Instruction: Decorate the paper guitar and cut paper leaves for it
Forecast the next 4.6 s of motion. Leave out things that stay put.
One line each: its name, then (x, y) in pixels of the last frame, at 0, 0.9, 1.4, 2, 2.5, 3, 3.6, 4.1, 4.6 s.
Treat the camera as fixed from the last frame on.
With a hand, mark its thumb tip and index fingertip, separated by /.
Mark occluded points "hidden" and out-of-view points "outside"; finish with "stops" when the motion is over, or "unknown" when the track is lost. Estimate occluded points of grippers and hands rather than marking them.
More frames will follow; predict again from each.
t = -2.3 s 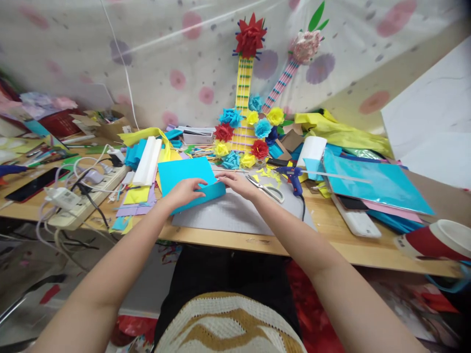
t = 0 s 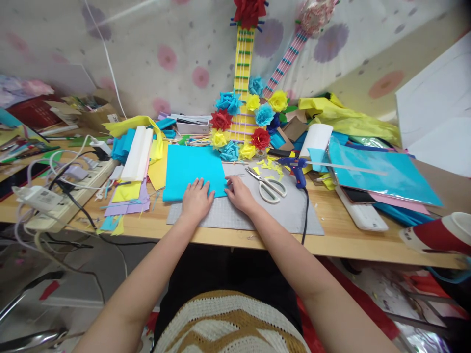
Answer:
left hand: (213, 191)/(209, 182) (212, 191)/(210, 185) (213, 193)/(209, 184) (209, 192)/(208, 185) (208, 189)/(200, 180) (201, 198)/(196, 195) (207, 188)/(202, 176) (207, 177)/(202, 167) (211, 177)/(205, 169)
right hand: (227, 191)/(225, 179) (224, 189)/(224, 175) (221, 191)/(225, 175) (221, 190)/(219, 183) (218, 180)/(219, 177) (223, 195)/(221, 188) (216, 195)/(217, 179) (226, 177)/(225, 168) (224, 181)/(226, 172)

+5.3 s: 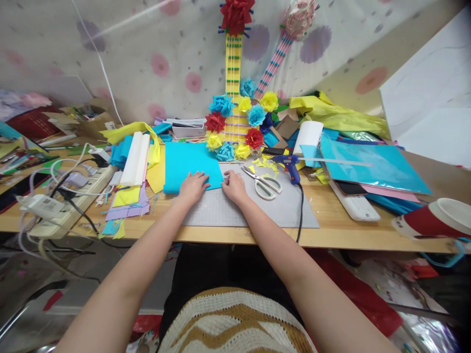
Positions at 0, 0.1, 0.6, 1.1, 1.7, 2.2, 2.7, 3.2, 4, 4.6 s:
left hand: (209, 184)/(208, 176) (208, 183)/(210, 178) (210, 184)/(209, 177) (214, 186)/(209, 178) (210, 187)/(207, 179) (184, 192)/(184, 182) (171, 189)/(179, 180) (213, 186)/(212, 175) (214, 186)/(212, 173) (214, 187)/(216, 187)
right hand: (225, 183)/(223, 175) (224, 183)/(223, 176) (224, 183)/(224, 177) (223, 183)/(224, 177) (220, 184)/(222, 173) (220, 184)/(222, 173) (220, 185)/(221, 174) (224, 183)/(222, 174) (220, 182)/(225, 169) (219, 190)/(215, 186)

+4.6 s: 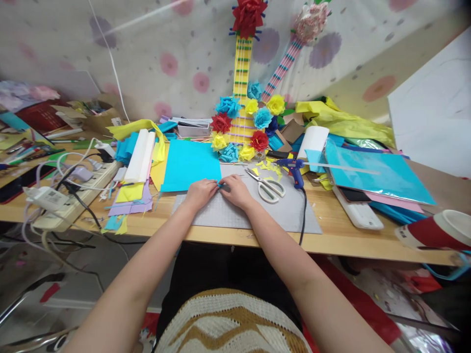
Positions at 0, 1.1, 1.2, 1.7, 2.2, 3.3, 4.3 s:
left hand: (218, 188)/(220, 187) (201, 184)/(200, 179) (201, 184)/(200, 178) (217, 188)/(220, 180) (219, 192)/(219, 180) (218, 196)/(218, 181) (196, 199)/(192, 183)
right hand: (222, 190)/(219, 186) (224, 182)/(226, 174) stops

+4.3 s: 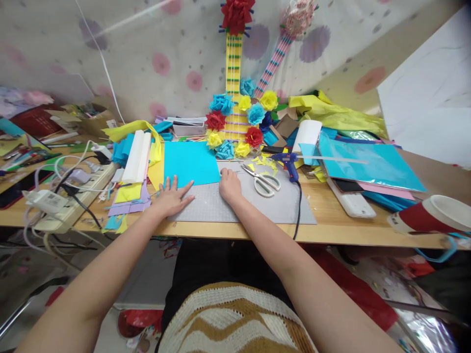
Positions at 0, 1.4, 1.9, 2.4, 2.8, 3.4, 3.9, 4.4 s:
blue paper sheet: (190, 163) (187, 163) (185, 161) (170, 147) (183, 127) (194, 151) (188, 145) (183, 141)
white-handled scissors: (261, 180) (261, 180) (261, 180) (261, 180) (261, 180) (257, 179) (253, 174) (230, 177)
left hand: (193, 196)/(189, 181) (195, 184)/(201, 180) (186, 181)/(193, 176) (168, 172)/(168, 176) (182, 167)/(179, 170) (196, 177)/(192, 179) (194, 178)/(188, 180) (193, 176)/(184, 178)
right hand: (223, 177)/(221, 174) (223, 174)/(222, 172) (209, 172)/(214, 166) (194, 167)/(195, 155) (198, 164)/(197, 153) (255, 178)/(257, 174) (254, 181)/(256, 179) (225, 181)/(233, 190)

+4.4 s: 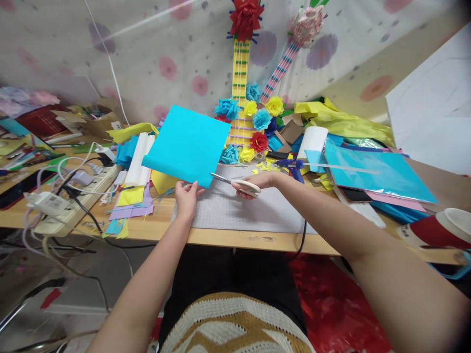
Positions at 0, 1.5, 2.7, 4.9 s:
blue paper sheet: (188, 145) (189, 156) (198, 161) (200, 167)
white-handled scissors: (237, 183) (226, 182) (224, 181) (223, 181)
right hand: (231, 187)/(238, 196) (225, 188)/(230, 193) (221, 185)/(228, 192) (226, 183)/(233, 195)

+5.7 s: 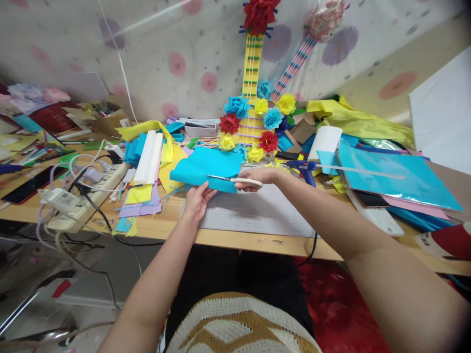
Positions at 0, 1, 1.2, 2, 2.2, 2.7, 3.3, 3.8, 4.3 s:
white-handled scissors: (235, 180) (249, 177) (241, 179) (236, 183) (235, 182) (234, 181) (231, 179) (229, 179) (233, 180)
right hand: (234, 187)/(241, 192) (247, 179)/(254, 190) (239, 182)/(246, 191) (237, 186)/(242, 194) (235, 187)/(242, 193) (233, 188)/(241, 192) (228, 185)/(238, 188) (225, 185)/(234, 187) (231, 187)/(242, 186)

